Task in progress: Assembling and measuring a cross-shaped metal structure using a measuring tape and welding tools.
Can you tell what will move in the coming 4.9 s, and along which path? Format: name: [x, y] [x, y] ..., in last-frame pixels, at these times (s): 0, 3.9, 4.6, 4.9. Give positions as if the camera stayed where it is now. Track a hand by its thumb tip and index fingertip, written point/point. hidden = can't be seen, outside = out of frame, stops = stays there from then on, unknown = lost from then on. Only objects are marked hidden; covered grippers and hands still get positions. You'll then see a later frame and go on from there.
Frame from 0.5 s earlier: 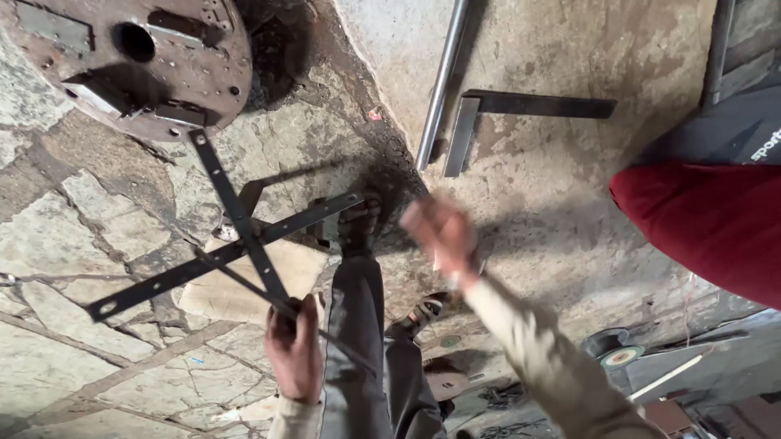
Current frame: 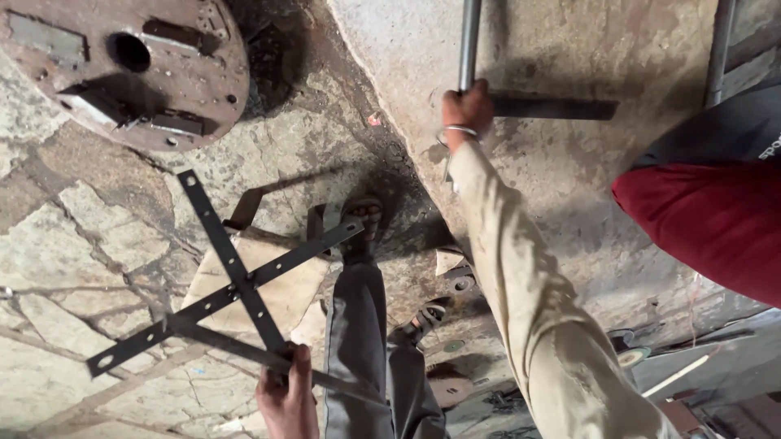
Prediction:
cross-shaped metal structure: [243, 287] outside outside outside
flat steel plate with holes: [266, 360] outside outside outside
hammer with blue head and steel handle: [469, 49] outside outside outside
L-shaped steel try square: [512, 107] hidden outside outside
left hand: [303, 350]/[301, 353] outside outside outside
right hand: [454, 92]/[466, 86] outside outside outside

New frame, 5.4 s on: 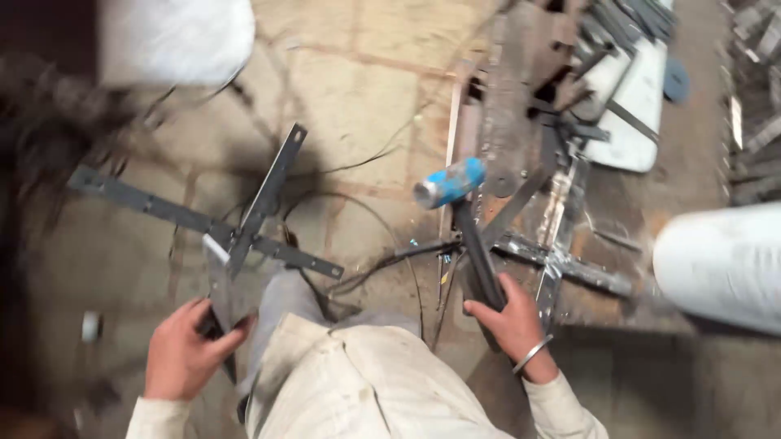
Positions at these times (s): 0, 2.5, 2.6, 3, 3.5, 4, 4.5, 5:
cross-shaped metal structure: [243, 239] hidden outside outside outside outside outside [547, 168]
flat steel plate with holes: [222, 299] hidden outside outside [621, 54] outside stops
hammer with blue head and steel handle: [473, 244] [703, 112] stops
L-shaped steel try square: [503, 222] [646, 219] stops
right hand: [470, 305]/[488, 282] [748, 75]/[736, 76] outside/[769, 28] outside [652, 7]/[640, 12] outside [662, 38]/[639, 47] [492, 156]/[477, 155]

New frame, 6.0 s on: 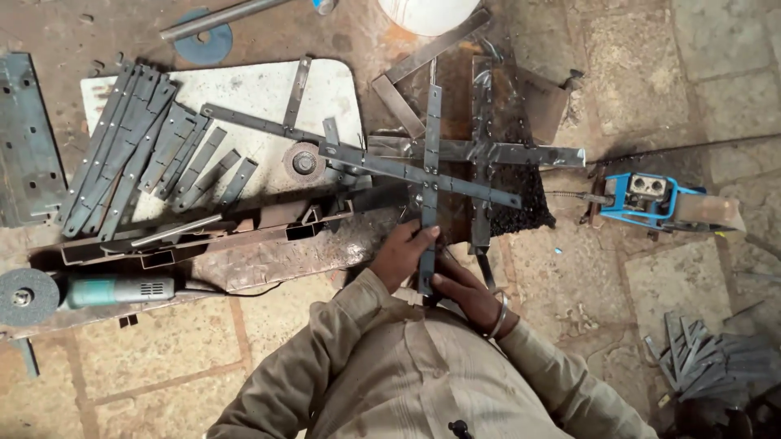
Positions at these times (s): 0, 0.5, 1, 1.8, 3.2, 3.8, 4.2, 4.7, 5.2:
cross-shaped metal structure: [431, 178] [459, 170] [475, 166] [474, 180] hidden hidden hidden hidden hidden
left hand: [436, 229]/[441, 239] [465, 209]/[465, 219] [491, 202]/[490, 207] [480, 239]/[469, 241] [497, 365]/[487, 363] outside outside unknown
right hand: [442, 272]/[431, 249] [512, 239]/[500, 243] [495, 238]/[489, 238] [489, 251]/[490, 247] outside outside outside outside outside

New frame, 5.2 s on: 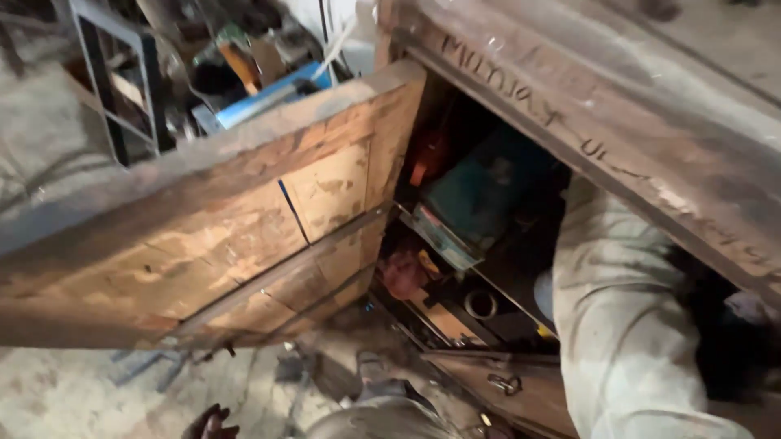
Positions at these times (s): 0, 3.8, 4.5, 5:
left hand: [215, 409]/[218, 398] outside outside outside
right hand: [535, 71]/[520, 67] [708, 294]/[695, 285] outside outside

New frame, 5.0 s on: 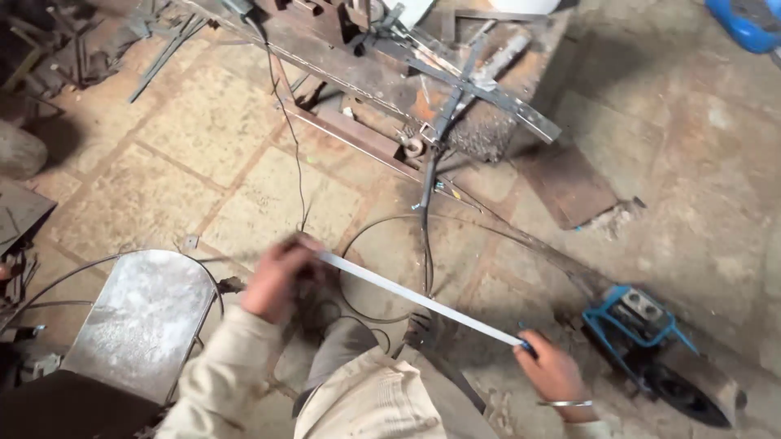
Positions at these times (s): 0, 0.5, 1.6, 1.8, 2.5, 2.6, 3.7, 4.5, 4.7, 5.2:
blue measuring tape: [530, 348] [490, 181] [511, 88] [506, 91] [499, 85] [498, 85] stops
left hand: [314, 247]/[317, 248] [334, 133]/[335, 138] [399, 67]/[391, 52] [401, 70]/[395, 53] [407, 73]/[402, 57] stops
right hand: [516, 342]/[521, 332] [483, 189]/[487, 190] [502, 89]/[507, 90] [498, 91]/[503, 92] [493, 91]/[501, 90] [492, 91]/[500, 90] [489, 97]/[498, 96] stops

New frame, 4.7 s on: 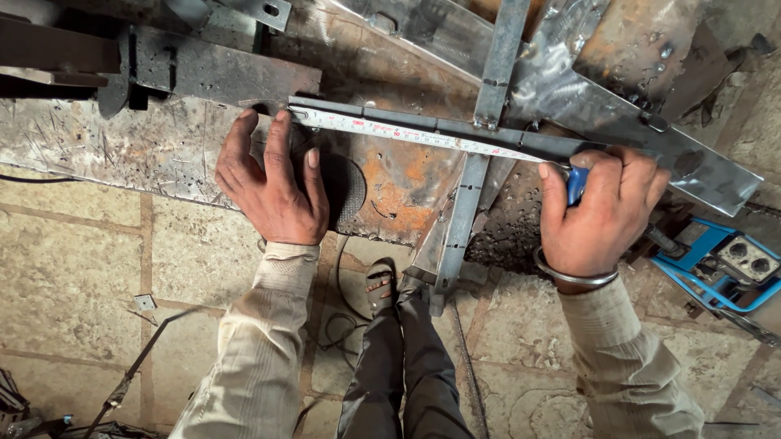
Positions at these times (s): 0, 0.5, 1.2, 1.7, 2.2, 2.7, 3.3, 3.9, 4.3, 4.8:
blue measuring tape: [576, 183] [572, 184] [566, 224] [453, 385] [349, 293] [188, 200] [133, 181] [391, 267] [544, 238] [615, 131]
left hand: [312, 149]/[280, 112] [313, 150]/[281, 113] [314, 146]/[253, 105] [326, 159]/[270, 111] [372, 307]/[363, 288] [222, 205]/[212, 201] [165, 194]/[156, 190] [405, 237]/[399, 233] [292, 165]/[311, 187] [279, 110]/[287, 96]
right hand: [545, 169]/[580, 170] [543, 171]/[576, 170] [538, 205]/[562, 209] [482, 341]/[471, 331] [431, 295]/[427, 283] [622, 268]/[629, 263] [622, 196]/[630, 182] [414, 244]/[426, 190] [516, 231]/[527, 223] [596, 129]/[606, 133]

